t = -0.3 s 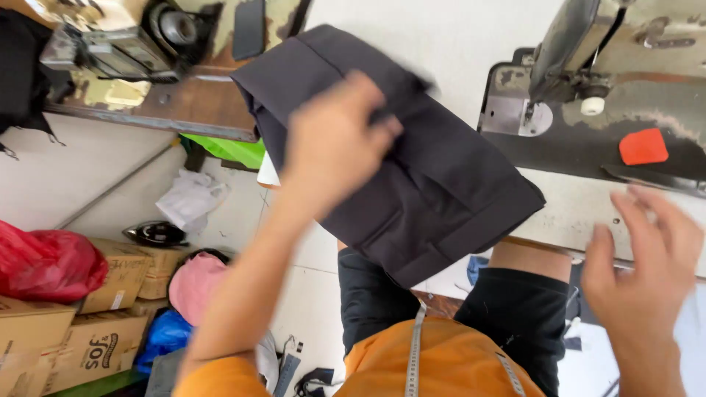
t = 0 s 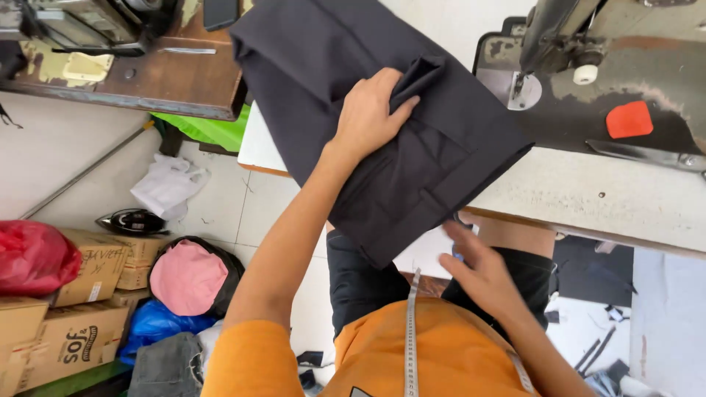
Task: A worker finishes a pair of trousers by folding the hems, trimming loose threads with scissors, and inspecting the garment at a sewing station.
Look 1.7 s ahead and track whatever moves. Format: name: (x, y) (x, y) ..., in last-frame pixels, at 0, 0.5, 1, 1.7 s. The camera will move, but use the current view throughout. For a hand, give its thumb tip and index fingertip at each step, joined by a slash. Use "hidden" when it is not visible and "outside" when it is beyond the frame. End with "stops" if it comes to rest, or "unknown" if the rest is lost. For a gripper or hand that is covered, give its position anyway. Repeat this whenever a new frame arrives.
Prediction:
dark trousers: (381, 127) (375, 118) (372, 115) (396, 41)
left hand: (414, 100)/(400, 92) (426, 172)/(414, 116) (268, 28)/(255, 35) (416, 100)/(408, 65)
right hand: (446, 255)/(448, 225) (426, 227)/(421, 232) (428, 209)/(430, 232) (481, 182)/(476, 156)

